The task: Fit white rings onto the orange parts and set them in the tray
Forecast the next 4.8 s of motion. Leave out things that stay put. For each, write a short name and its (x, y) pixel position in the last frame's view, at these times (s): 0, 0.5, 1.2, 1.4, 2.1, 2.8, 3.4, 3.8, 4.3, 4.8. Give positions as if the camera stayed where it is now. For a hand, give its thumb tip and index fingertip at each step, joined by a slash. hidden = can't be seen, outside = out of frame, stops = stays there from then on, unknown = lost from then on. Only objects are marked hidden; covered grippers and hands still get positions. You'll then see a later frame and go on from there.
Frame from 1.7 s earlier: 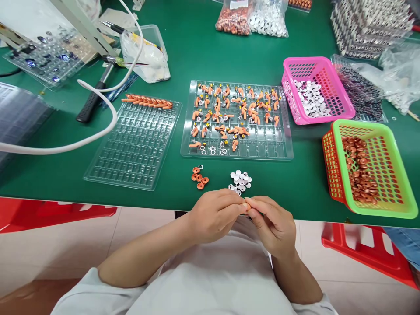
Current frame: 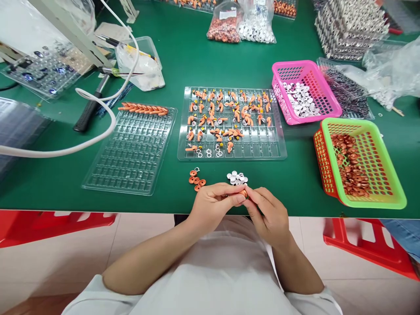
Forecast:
orange plastic earbud part: (243, 194) (245, 195) (246, 198) (246, 198) (244, 200) (244, 195) (242, 197) (242, 200) (242, 201) (243, 204)
left hand: (247, 197)/(247, 188) (248, 197)/(249, 190) (248, 199)/(249, 194) (247, 201)/(248, 188) (249, 204)/(247, 191) (246, 193)/(246, 187) (247, 191)/(239, 187) (248, 191)/(245, 194) (247, 193)/(248, 201) (247, 197)/(243, 207)
right hand: (248, 202)/(242, 188) (247, 201)/(243, 188) (249, 201)/(245, 190) (250, 203)/(246, 192) (249, 203)/(242, 199) (250, 198)/(240, 191) (247, 197)/(239, 191) (248, 200)/(240, 190) (249, 202)/(241, 188) (250, 203)/(239, 192)

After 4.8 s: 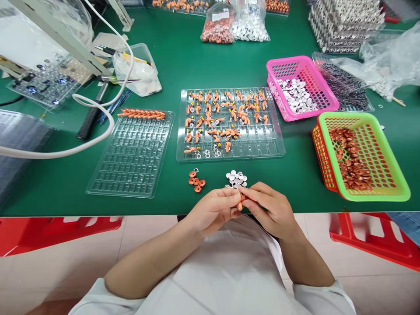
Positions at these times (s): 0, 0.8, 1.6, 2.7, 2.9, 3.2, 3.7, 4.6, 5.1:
left hand: (245, 195)/(242, 206) (246, 196)/(243, 203) (243, 205)/(249, 200) (244, 204)/(245, 200) (244, 206)/(249, 199) (244, 207)/(251, 202) (239, 205)/(249, 204) stops
right hand: (248, 201)/(236, 191) (248, 202)/(238, 190) (248, 204)/(244, 194) (251, 207)/(247, 202) (250, 209)/(247, 202) (250, 210)/(246, 202) (251, 208)/(247, 202) stops

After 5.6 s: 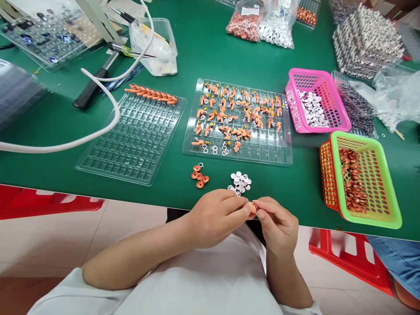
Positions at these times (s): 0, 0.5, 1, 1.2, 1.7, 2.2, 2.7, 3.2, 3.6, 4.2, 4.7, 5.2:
left hand: (246, 216)/(254, 215) (244, 213)/(252, 213) (242, 211)/(253, 212) (241, 213)/(253, 213) (242, 217)/(254, 216) (244, 215)/(253, 215) (244, 217)/(255, 214) (242, 212)/(250, 213) (244, 208)/(255, 201) (243, 209)/(256, 205) (242, 211)/(259, 207) (250, 218)/(255, 213)
right hand: (257, 212)/(256, 206) (256, 212)/(254, 205) (256, 213)/(254, 206) (253, 217)/(254, 206) (254, 217)/(255, 209) (254, 217)/(256, 210) (256, 217)/(257, 208) (253, 215)/(252, 206) (252, 211)/(252, 203) (247, 212)/(242, 210) (252, 212)/(243, 207) (252, 217)/(244, 203)

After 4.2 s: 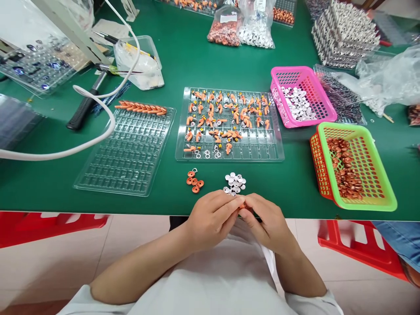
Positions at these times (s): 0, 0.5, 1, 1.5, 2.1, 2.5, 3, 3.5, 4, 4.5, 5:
orange plastic earbud part: (242, 206) (245, 205) (244, 210) (242, 214) (243, 216) (240, 215) (237, 211) (235, 206) (237, 209) (241, 211) (241, 211)
left hand: (237, 208)/(248, 202) (236, 210)/(251, 205) (243, 216)/(248, 210) (245, 222)/(244, 212) (241, 220)/(244, 206) (243, 217)/(247, 208) (239, 213)/(243, 205) (236, 210)/(240, 200) (237, 214)/(239, 202) (236, 214)/(242, 212) (231, 214)/(245, 213)
right hand: (242, 211)/(236, 209) (246, 210)/(237, 206) (247, 215)/(236, 202) (246, 220)/(234, 208) (247, 223)/(239, 207) (245, 223)/(236, 209) (241, 219)/(233, 207) (240, 212)/(232, 205) (242, 214)/(233, 200) (245, 215)/(239, 201) (244, 216)/(239, 205)

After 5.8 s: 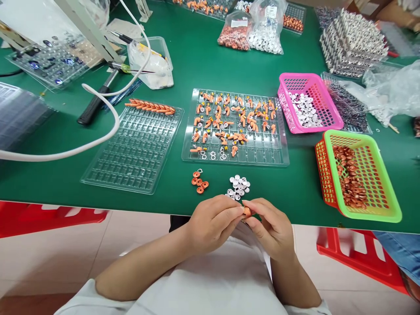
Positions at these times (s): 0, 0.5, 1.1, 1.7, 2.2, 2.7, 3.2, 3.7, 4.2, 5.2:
orange plastic earbud part: (247, 212) (247, 213) (243, 222) (244, 225) (242, 225) (251, 209) (244, 204) (240, 205) (201, 163) (175, 110)
left hand: (240, 217)/(248, 214) (239, 218)/(250, 217) (250, 238)/(260, 213) (249, 238)/(259, 215) (248, 236)/(255, 214) (243, 211)/(249, 208) (242, 210)/(240, 209) (236, 207)/(240, 211) (196, 167)/(201, 164) (177, 113)/(178, 113)
right hand: (248, 220)/(244, 204) (248, 219)/(239, 204) (248, 228)/(238, 226) (250, 232)/(240, 233) (247, 231)/(237, 230) (252, 212)/(243, 204) (246, 216)/(243, 199) (243, 210)/(236, 199) (249, 206)/(243, 186) (264, 202)/(256, 195)

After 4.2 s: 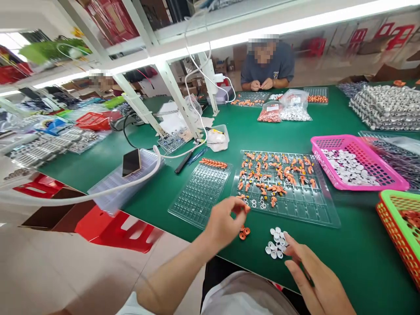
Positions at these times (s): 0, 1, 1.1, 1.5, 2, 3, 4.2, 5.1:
orange plastic earbud part: (246, 208) (227, 166) stops
orange earbud part with yellow tab: (273, 201) (273, 201) (273, 201) (273, 201) (274, 200) (305, 271) (306, 262) (311, 278)
left hand: (243, 211)/(247, 210) (230, 168)/(230, 167) (238, 181)/(237, 177) (274, 243)/(279, 239) (276, 240)/(282, 238) (306, 274)/(307, 257) (313, 278)/(306, 269) (297, 270)/(307, 271)
right hand: (294, 264)/(285, 237) (312, 265)/(301, 254) (314, 264)/(303, 254) (300, 238)/(291, 230) (271, 201)/(275, 202) (304, 272)/(311, 287) (312, 268)/(308, 275) (304, 279)/(299, 265)

